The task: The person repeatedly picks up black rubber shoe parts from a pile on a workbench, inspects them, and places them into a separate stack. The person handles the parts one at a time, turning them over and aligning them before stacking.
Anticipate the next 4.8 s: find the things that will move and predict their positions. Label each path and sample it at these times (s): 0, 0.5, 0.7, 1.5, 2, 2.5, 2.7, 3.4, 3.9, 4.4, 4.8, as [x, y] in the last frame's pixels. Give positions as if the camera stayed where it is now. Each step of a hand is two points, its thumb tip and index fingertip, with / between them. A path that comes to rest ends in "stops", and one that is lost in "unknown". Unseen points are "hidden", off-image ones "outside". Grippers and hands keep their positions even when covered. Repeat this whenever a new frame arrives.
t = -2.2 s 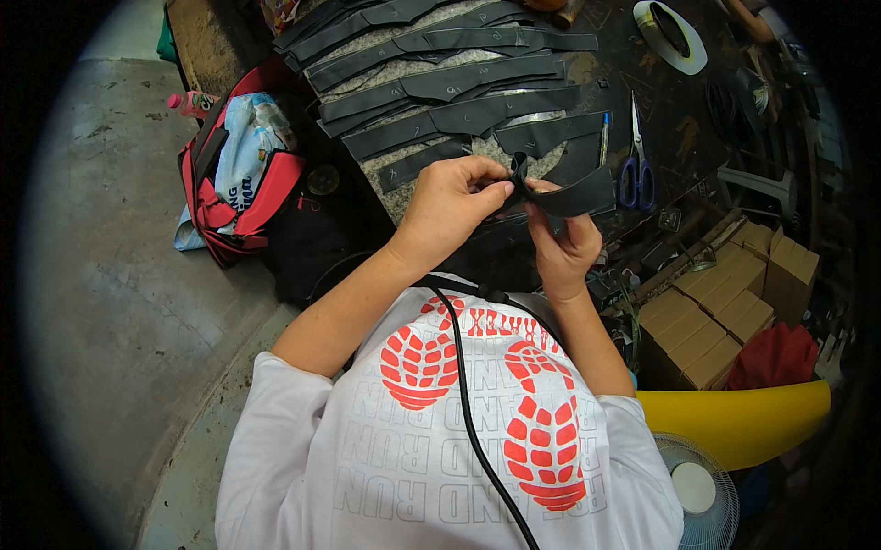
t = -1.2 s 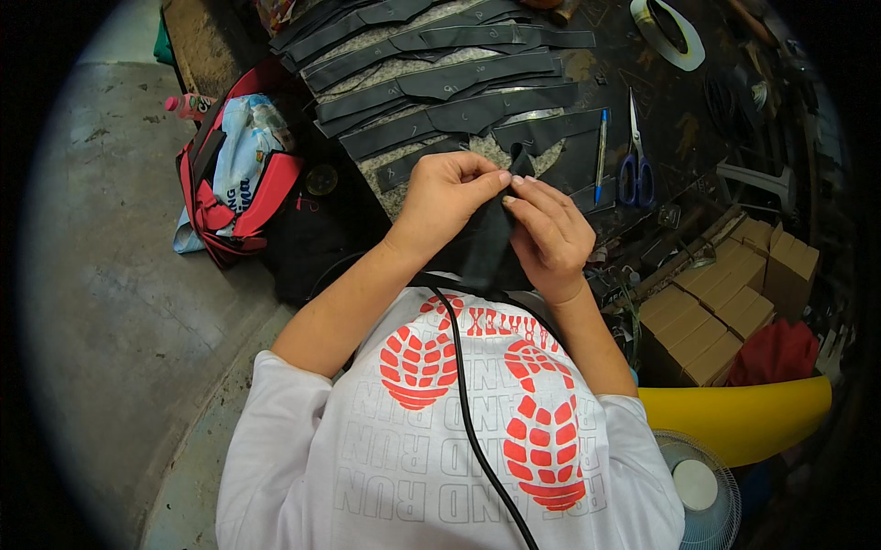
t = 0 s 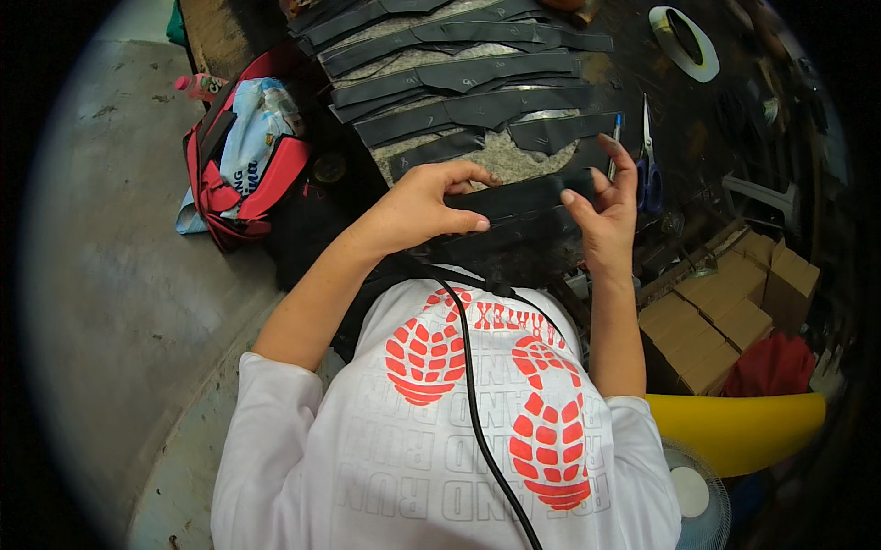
black rubber shoe strip: [530, 198] [534, 182] [527, 180] [528, 183] [533, 206] [521, 175] [504, 188] [524, 172] [518, 177] stops
hammer with wooden handle: hidden hidden hidden hidden hidden outside outside outside outside outside [670, 33]
left hand: [485, 226]/[491, 188] [464, 197]/[472, 164] [453, 175]/[465, 156] [459, 201]/[466, 160] [520, 201]/[505, 190] [479, 184]/[476, 166] [485, 182]/[493, 175] [451, 199]/[479, 173] [458, 204]/[481, 182] [601, 7]/outside outside
right hand: [557, 193]/[595, 138] [568, 185]/[604, 136] [565, 183]/[601, 133] [558, 185]/[595, 135] [524, 210]/[560, 149] [541, 202]/[581, 148] [520, 211]/[539, 157] [613, 168]/[645, 143] [604, 5]/outside [606, 4]/[639, 2] [661, 31]/[651, 34]

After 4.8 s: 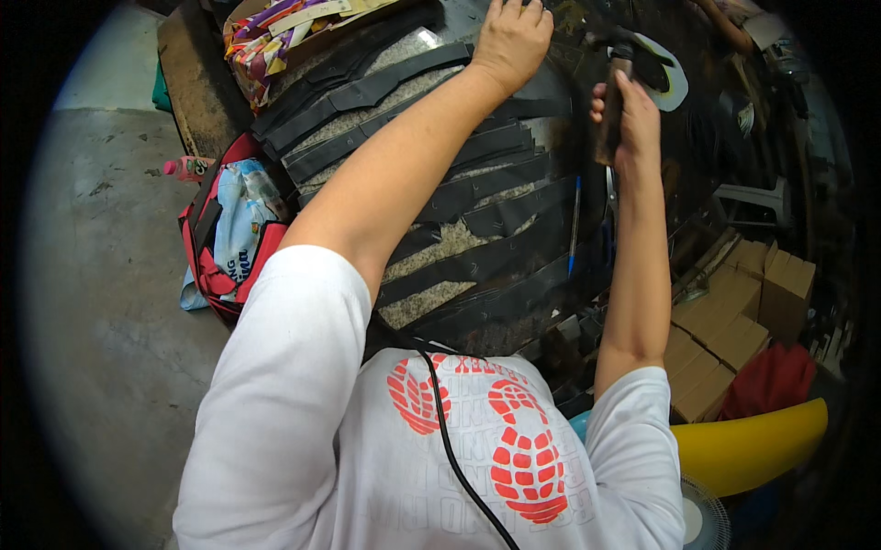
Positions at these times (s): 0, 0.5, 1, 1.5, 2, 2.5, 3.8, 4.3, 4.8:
black rubber shoe strip: [479, 261] [479, 261] [467, 262] [454, 269] [465, 279] stops
hammer with wooden handle: [614, 94] [574, 261] [476, 310] [478, 286] [627, 207] [624, 179] [628, 196] stops
black rubber shoe strip: [441, 118] [441, 118] [441, 118] [441, 118] [441, 118] [441, 118] [441, 118] [441, 118] [461, 113]
left hand: [538, 35]/[542, 13] [479, 188]/[483, 166] [417, 281]/[414, 275] [416, 281]/[414, 275] [404, 263]/[403, 256] [443, 301]/[440, 288] [413, 158]/[412, 139] [450, 120]/[455, 93] [449, 104]/[447, 85]
right hand: [616, 74]/[606, 77] [569, 278]/[580, 247] [498, 298]/[503, 260] [499, 293]/[504, 261] [620, 213]/[644, 190] [620, 185]/[645, 160] [565, 240]/[587, 201] [562, 234]/[589, 196] [525, 141]/[530, 116]

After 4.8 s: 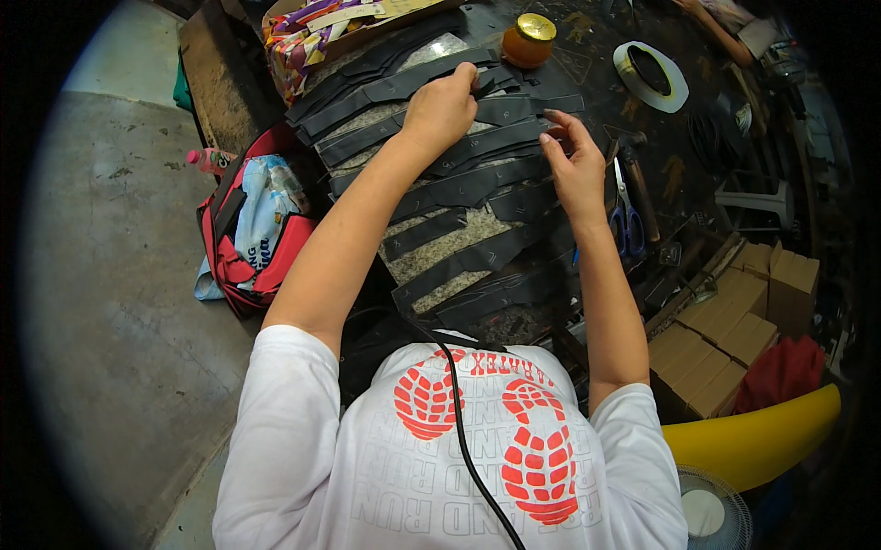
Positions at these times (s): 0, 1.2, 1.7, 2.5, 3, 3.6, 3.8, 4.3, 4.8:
black rubber shoe strip: [485, 109] [502, 203] [498, 216] [494, 221] [495, 222] [505, 220] [505, 228] [495, 250] [489, 261]
left hand: [472, 103]/[470, 86] [485, 204]/[489, 193] [483, 232]/[495, 220] [481, 231]/[494, 221] [483, 230]/[496, 223] [502, 226]/[502, 232] [499, 232]/[499, 244] [455, 259]/[447, 253] [439, 279]/[433, 266]
right hand: [542, 136]/[546, 114] [550, 172]/[536, 160] [522, 206]/[530, 178] [518, 211]/[528, 187] [517, 212]/[528, 188] [507, 225]/[520, 190] [505, 237]/[519, 198] [548, 196]/[539, 174] [546, 226]/[540, 201]

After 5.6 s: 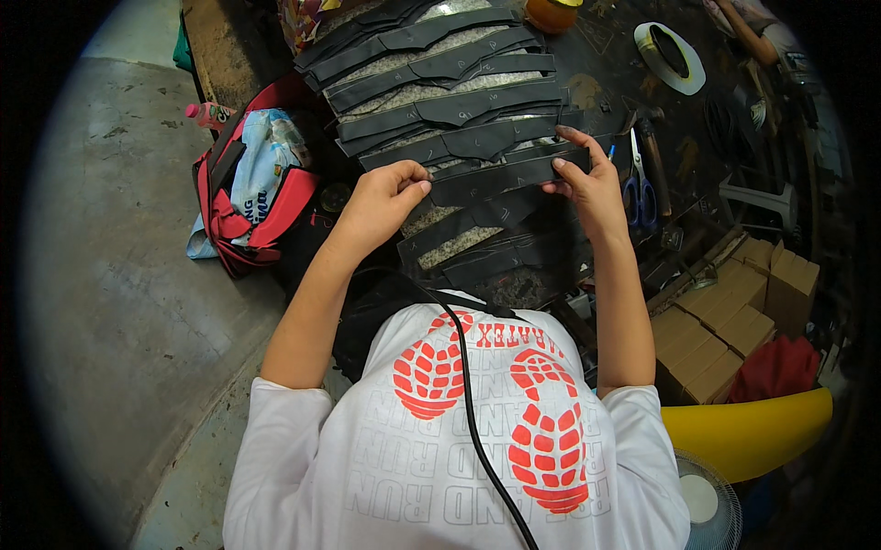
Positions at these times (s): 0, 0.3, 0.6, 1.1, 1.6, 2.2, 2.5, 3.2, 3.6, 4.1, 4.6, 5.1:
black rubber shoe strip: [496, 179] [495, 179] [495, 210] [479, 195] [462, 112] [436, 61] [442, 66] [436, 51] stops
stack of black rubber strips: [453, 110] [453, 110] [453, 110] [453, 110] [453, 110] [453, 110] [453, 110] [460, 109] [453, 78] stops
short narrow black rubber piece: [437, 180] [437, 180] [437, 180] [437, 180] [437, 180] [437, 180] [437, 180] [437, 180] [437, 180] [437, 180] [458, 180] [477, 178]
short wide black rubber piece: [541, 160] [541, 160] [541, 160] [541, 160] [541, 160] [541, 160] [541, 160] [541, 160] [541, 160] [541, 160] [537, 166] [523, 169]
left hand: [425, 187]/[422, 184] [426, 185]/[421, 184] [426, 218]/[417, 212] [392, 198]/[390, 187] [355, 124]/[355, 115] [407, 91]/[401, 65] [404, 85]/[403, 62] [411, 129]/[422, 100] [413, 104]/[416, 77] [419, 153]/[422, 134] [459, 183]/[456, 167] [494, 183]/[494, 166]
right hand: [555, 160]/[556, 131] [559, 160]/[566, 130] [563, 188]/[573, 155] [575, 177]/[583, 146] [576, 112]/[584, 86] [485, 71]/[463, 32] [493, 67]/[473, 26] [531, 106]/[507, 72] [525, 73]/[511, 39] [559, 126]/[553, 102] [545, 172]/[554, 148] [520, 173]/[522, 153]

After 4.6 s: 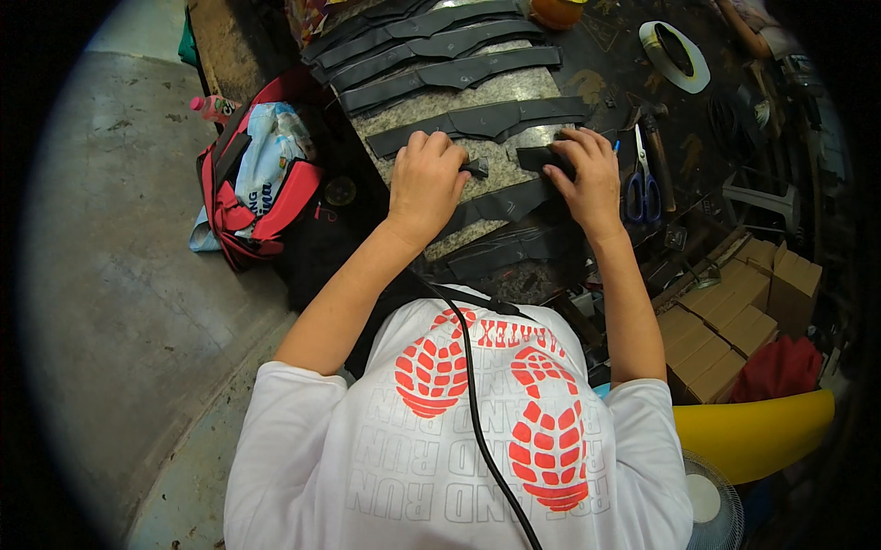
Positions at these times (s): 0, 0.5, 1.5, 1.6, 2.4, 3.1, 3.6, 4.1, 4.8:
short narrow black rubber piece: [465, 169] [484, 167] [540, 354] [506, 198] [464, 219] stops
short wide black rubber piece: [544, 158] [530, 161] [561, 166] [567, 168] [536, 164] stops
left hand: [465, 176]/[462, 160] [500, 176]/[500, 159] [479, 324]/[520, 315] [490, 230]/[505, 215] [488, 195]/[495, 191] [488, 197]/[493, 192] [488, 197]/[494, 192] [490, 185]/[495, 190] [502, 190]/[504, 196]
right hand: [550, 167]/[560, 142] [525, 166]/[527, 147] [545, 176]/[540, 168] [548, 173]/[545, 164] [512, 180]/[520, 169] [509, 180]/[518, 169] [511, 181]/[519, 170] [510, 182]/[519, 172] [511, 190]/[525, 162]

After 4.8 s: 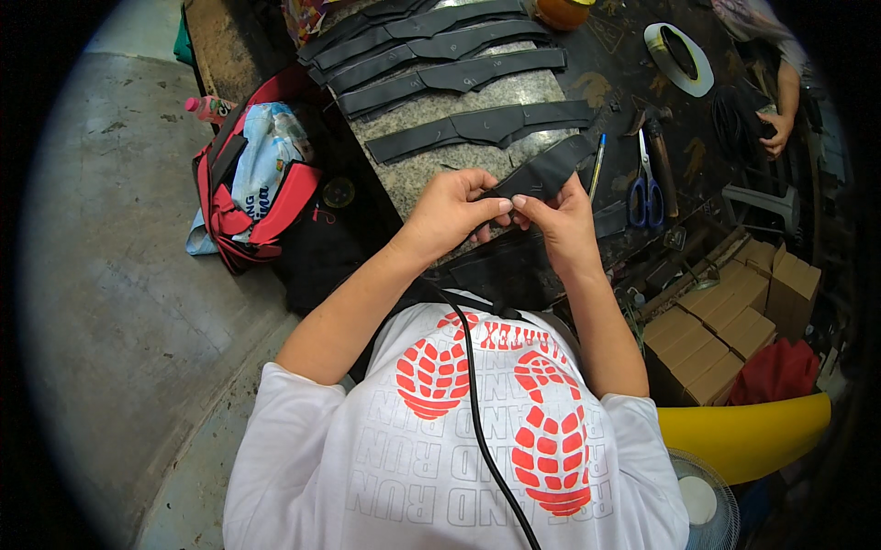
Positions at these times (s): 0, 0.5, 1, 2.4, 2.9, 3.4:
short narrow black rubber piece: [468, 234] [482, 222] [469, 212] [495, 209] [483, 220] [475, 223]
short wide black rubber piece: [542, 172] [539, 178] [556, 184] [522, 242] [532, 214] [521, 212]
left hand: [504, 196]/[506, 201] [499, 192]/[498, 197] [473, 191]/[470, 194] [489, 197]/[491, 197] [495, 217]/[492, 208] [490, 217]/[485, 212]
right hand: [514, 196]/[529, 167] [513, 194]/[524, 172] [540, 181]/[546, 171] [508, 219]/[509, 193] [514, 223]/[518, 192] [521, 206]/[520, 203]

